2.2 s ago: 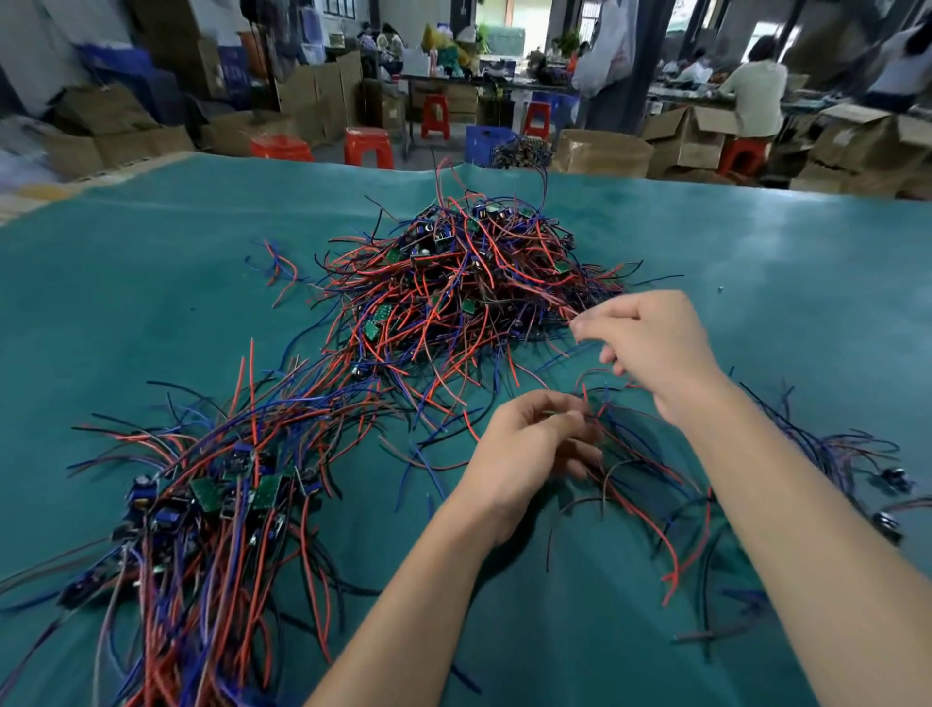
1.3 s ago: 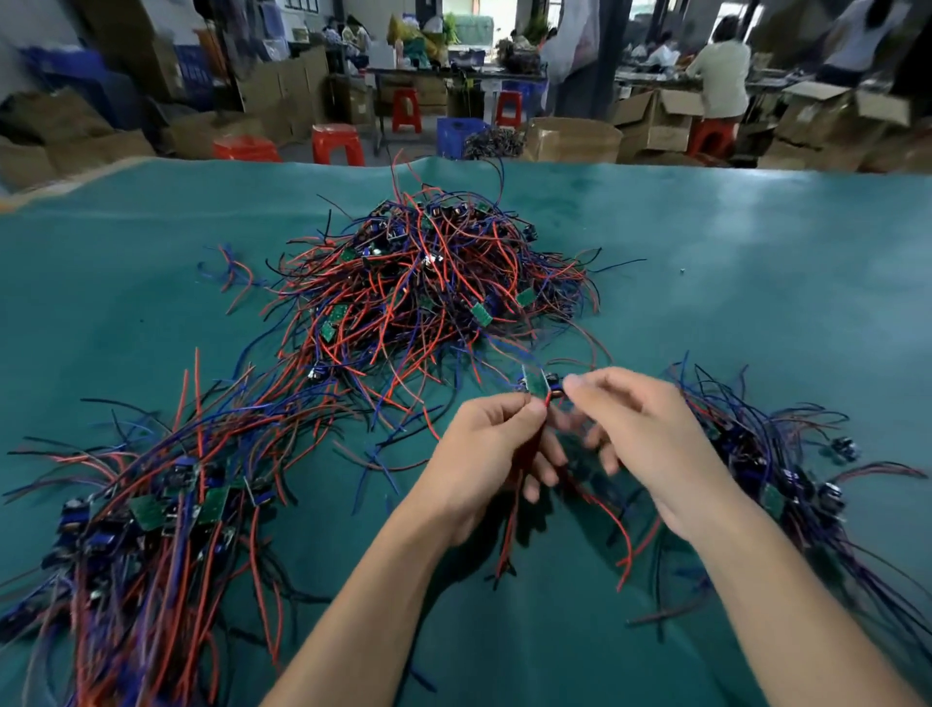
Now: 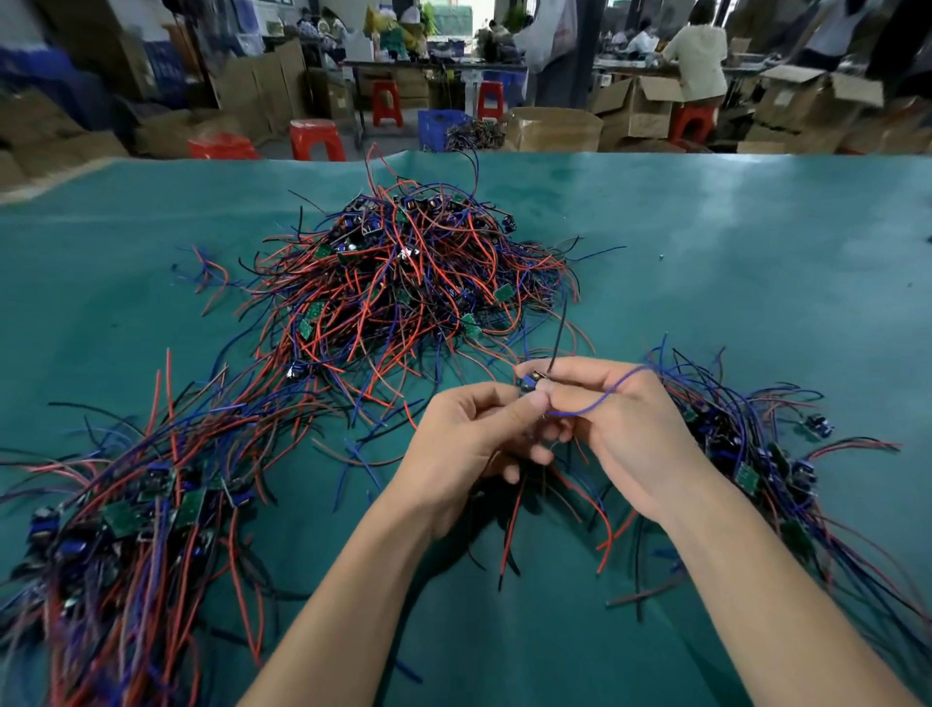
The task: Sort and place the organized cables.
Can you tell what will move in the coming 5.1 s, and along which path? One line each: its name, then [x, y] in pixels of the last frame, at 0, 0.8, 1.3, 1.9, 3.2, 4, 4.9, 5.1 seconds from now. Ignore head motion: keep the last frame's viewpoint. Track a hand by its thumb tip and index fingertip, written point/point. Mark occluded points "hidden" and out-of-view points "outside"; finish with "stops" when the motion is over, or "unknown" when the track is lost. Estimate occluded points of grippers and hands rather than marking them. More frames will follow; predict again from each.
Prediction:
small circuit board with wires: [530, 383] [752, 276] hidden hidden hidden hidden hidden hidden
small circuit board with wires: hidden hidden [543, 409] [523, 406] [538, 436] [621, 320] [194, 480] [194, 480]
left hand: [544, 397]/[548, 413] [559, 433]/[570, 455] [492, 406]/[508, 394] [499, 410]/[513, 399] [545, 420]/[562, 449] [544, 414]/[554, 435] [509, 422]/[527, 422] [507, 419]/[525, 416]
right hand: [540, 388]/[521, 376] [763, 274]/[761, 276] [617, 356]/[632, 362] [527, 407]/[533, 408] [624, 317]/[616, 330] [593, 309]/[583, 330] [481, 329]/[476, 315] [468, 334]/[479, 313]

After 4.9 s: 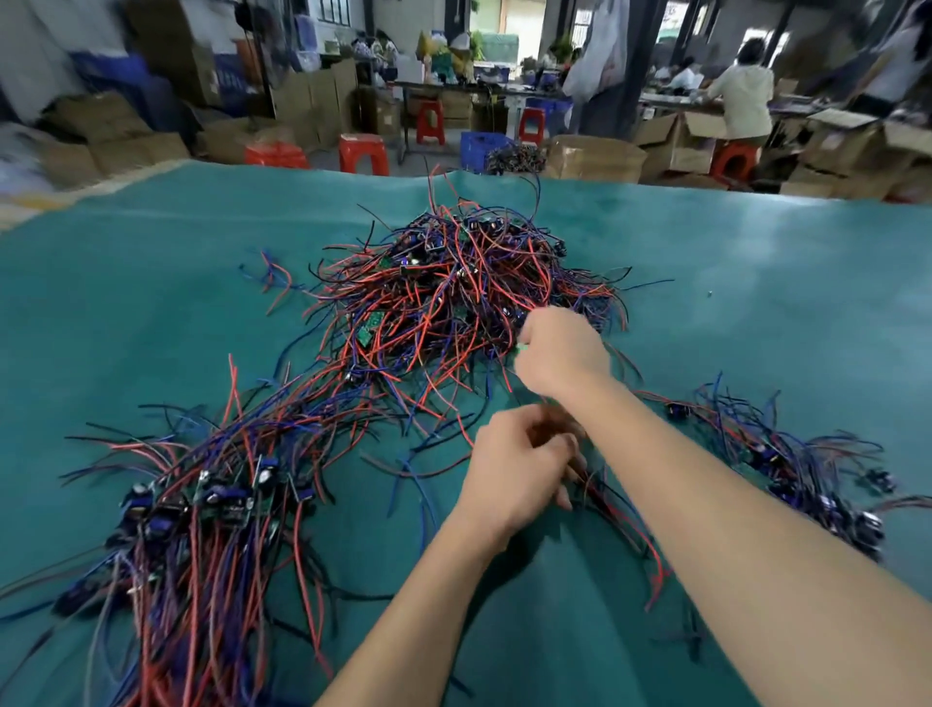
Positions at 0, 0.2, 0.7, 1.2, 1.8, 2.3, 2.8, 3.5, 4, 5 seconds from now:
small circuit board with wires: [521, 347] [524, 358] [589, 378] [577, 396] [583, 418] [683, 455] hidden hidden hidden hidden
small circuit board with wires: [561, 321] [561, 321] [561, 321] [561, 321] [561, 321] [561, 321] [561, 321] [608, 388] [590, 421] [598, 389]
left hand: [562, 447]/[580, 448] [559, 444]/[579, 442] [578, 416]/[595, 414] [561, 399]/[578, 402] [578, 427]/[575, 415] [620, 470]/[613, 435] [576, 438]/[583, 424] [553, 385]/[584, 409] [584, 438]/[593, 436] [581, 415]/[603, 435]
right hand: [533, 352]/[528, 337] [518, 355]/[530, 335] [563, 372]/[572, 378] [584, 395]/[589, 385] [574, 408]/[568, 412] [775, 348]/[754, 353] [585, 353]/[571, 320] [604, 390]/[615, 363] [595, 398]/[591, 404] [599, 387]/[586, 402]

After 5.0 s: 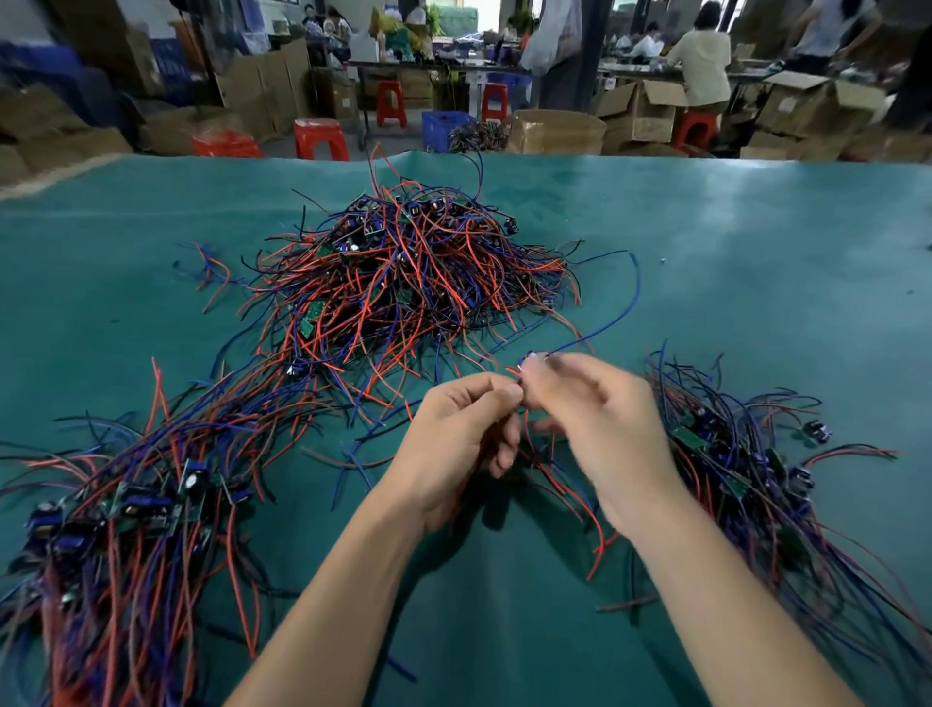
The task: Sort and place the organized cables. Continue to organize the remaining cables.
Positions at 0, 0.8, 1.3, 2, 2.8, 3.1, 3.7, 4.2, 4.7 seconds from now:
small circuit board with wires: hidden hidden [532, 401] [495, 354] [535, 387] [560, 400] [542, 381] [845, 296] hidden
left hand: [521, 391]/[539, 409] [496, 401]/[514, 408] [461, 402]/[474, 390] [468, 362]/[492, 377] [535, 410]/[539, 428] [556, 425]/[554, 443] [536, 408]/[547, 415] [560, 438]/[571, 446] [478, 392]/[490, 384]
right hand: [533, 360]/[524, 377] [678, 314]/[694, 359] [516, 381]/[528, 385] [556, 373]/[556, 371] [550, 378]/[536, 382] [587, 364]/[581, 373] [586, 351]/[577, 374] [813, 306]/[806, 322] [557, 325]/[549, 325]

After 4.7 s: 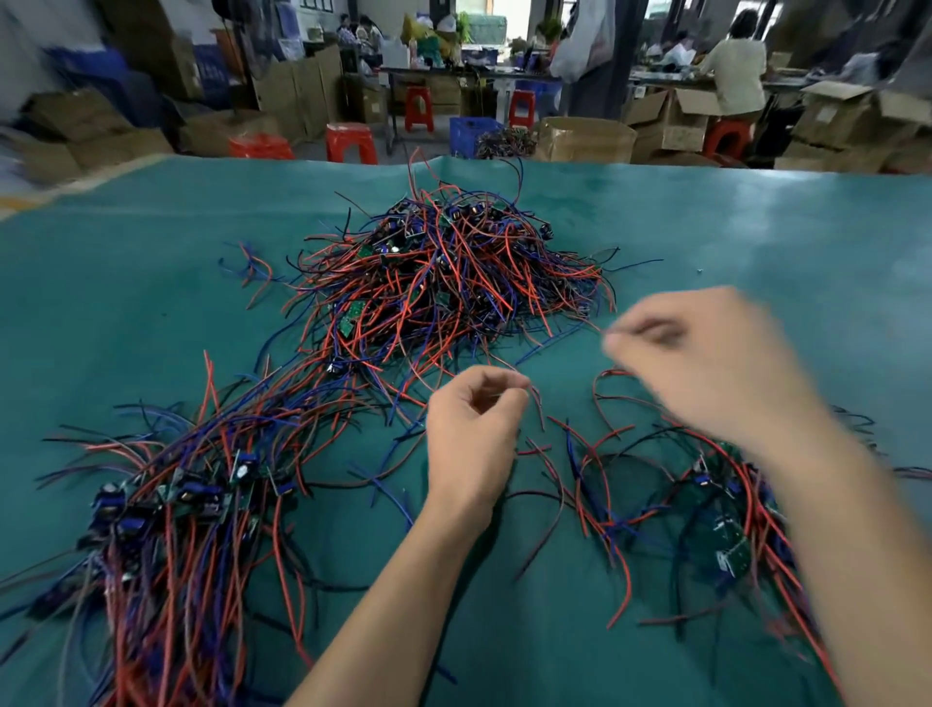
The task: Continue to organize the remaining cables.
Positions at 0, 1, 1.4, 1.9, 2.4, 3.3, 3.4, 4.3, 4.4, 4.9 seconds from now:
small circuit board with wires: hidden [520, 349] [546, 365] [556, 387] [573, 372] [559, 387] [564, 383] [583, 412] [573, 383] [707, 315]
left hand: [518, 397]/[531, 390] [521, 378]/[537, 394] [544, 412]/[561, 413] [570, 418]/[585, 439] [535, 382]/[534, 382] [556, 398]/[571, 404] [561, 394]/[579, 397] [575, 411]/[602, 434] [561, 394]/[588, 408] [588, 421]/[605, 447]
right hand: [606, 333]/[596, 332] [561, 405]/[583, 435] [545, 423]/[552, 432] [571, 417]/[576, 398] [599, 395]/[601, 355] [569, 411]/[586, 379] [579, 384]/[590, 378] [864, 341]/[843, 341] [773, 327]/[740, 344] [687, 311]/[682, 309]

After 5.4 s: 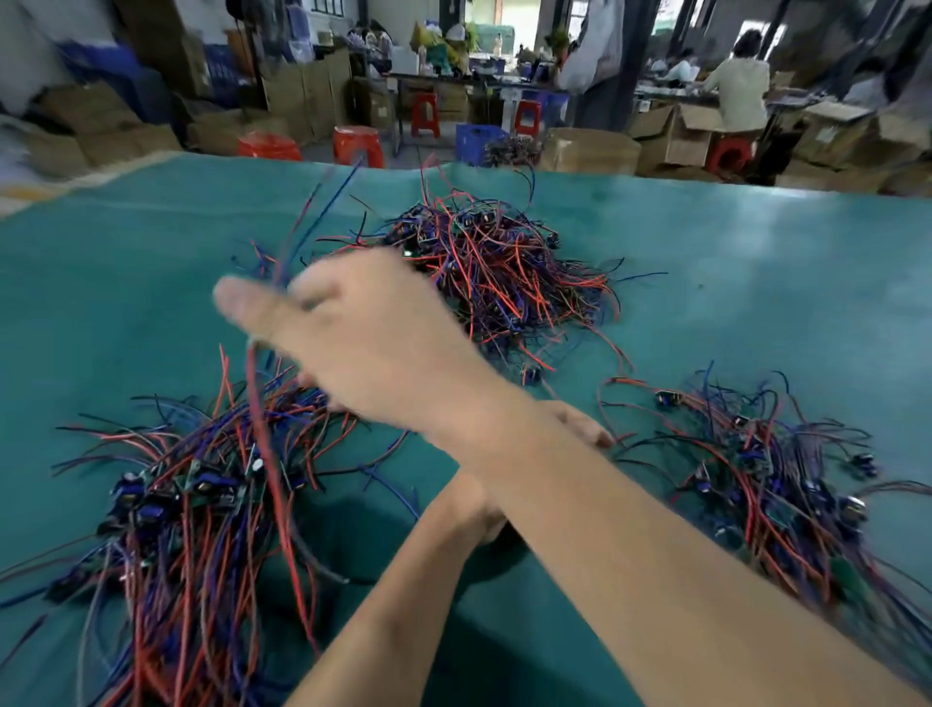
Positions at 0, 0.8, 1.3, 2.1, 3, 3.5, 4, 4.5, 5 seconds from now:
small circuit board with wires: hidden [588, 379] [573, 401] [578, 397] [596, 406] [649, 366] [531, 272] [181, 527] [181, 527]
small circuit board with wires: [532, 375] [532, 375] [532, 375] [532, 375] [532, 375] [532, 375] [534, 370] [536, 366] [591, 354]
left hand: [573, 444]/[587, 446] [471, 354]/[482, 395] [573, 391]/[581, 404] [581, 416]/[595, 397] [586, 418]/[591, 426] [596, 431]/[604, 446] [582, 431]/[599, 431] [502, 411]/[524, 404] [538, 386]/[553, 391]
right hand: [228, 286]/[311, 355] [560, 390]/[561, 383] [567, 423]/[578, 385] [641, 367]/[649, 404] [852, 352]/[827, 368] [630, 371]/[632, 362] [534, 295]/[529, 293] [526, 369]/[513, 344] [587, 352]/[585, 353]

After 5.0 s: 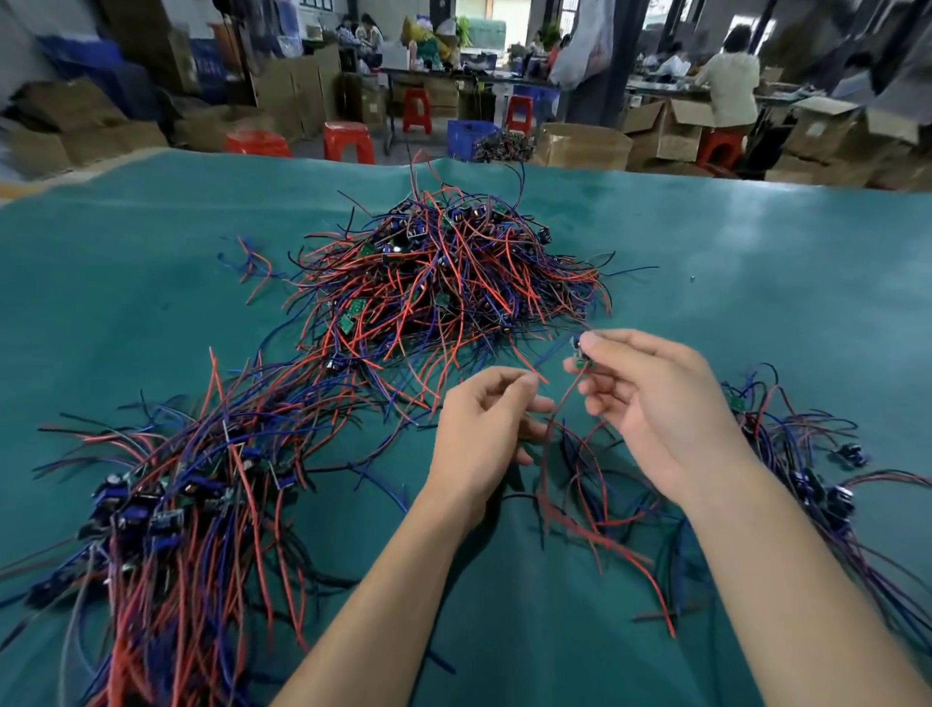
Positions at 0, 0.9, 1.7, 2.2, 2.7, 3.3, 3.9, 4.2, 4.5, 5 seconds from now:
small circuit board with wires: [581, 347] [577, 401] [673, 356] hidden hidden hidden hidden hidden hidden hidden
small circuit board with wires: hidden hidden hidden hidden [507, 328] [586, 352] [657, 351] [639, 358] [574, 395] [581, 409]
left hand: [529, 380]/[544, 386] [563, 413]/[561, 431] [578, 427]/[586, 429] [513, 403]/[531, 399] [508, 403]/[519, 383] [538, 389]/[550, 362] [507, 381]/[504, 369] [537, 380]/[558, 388] [581, 410]/[579, 429] [574, 425]/[572, 449]
right hand: [578, 345]/[576, 347] [611, 367]/[612, 374] [641, 352]/[638, 363] [678, 367]/[701, 378] [499, 340]/[491, 321] [580, 346]/[587, 347] [678, 344]/[651, 336] [640, 339]/[622, 351] [580, 377]/[589, 385] [645, 352]/[642, 351]

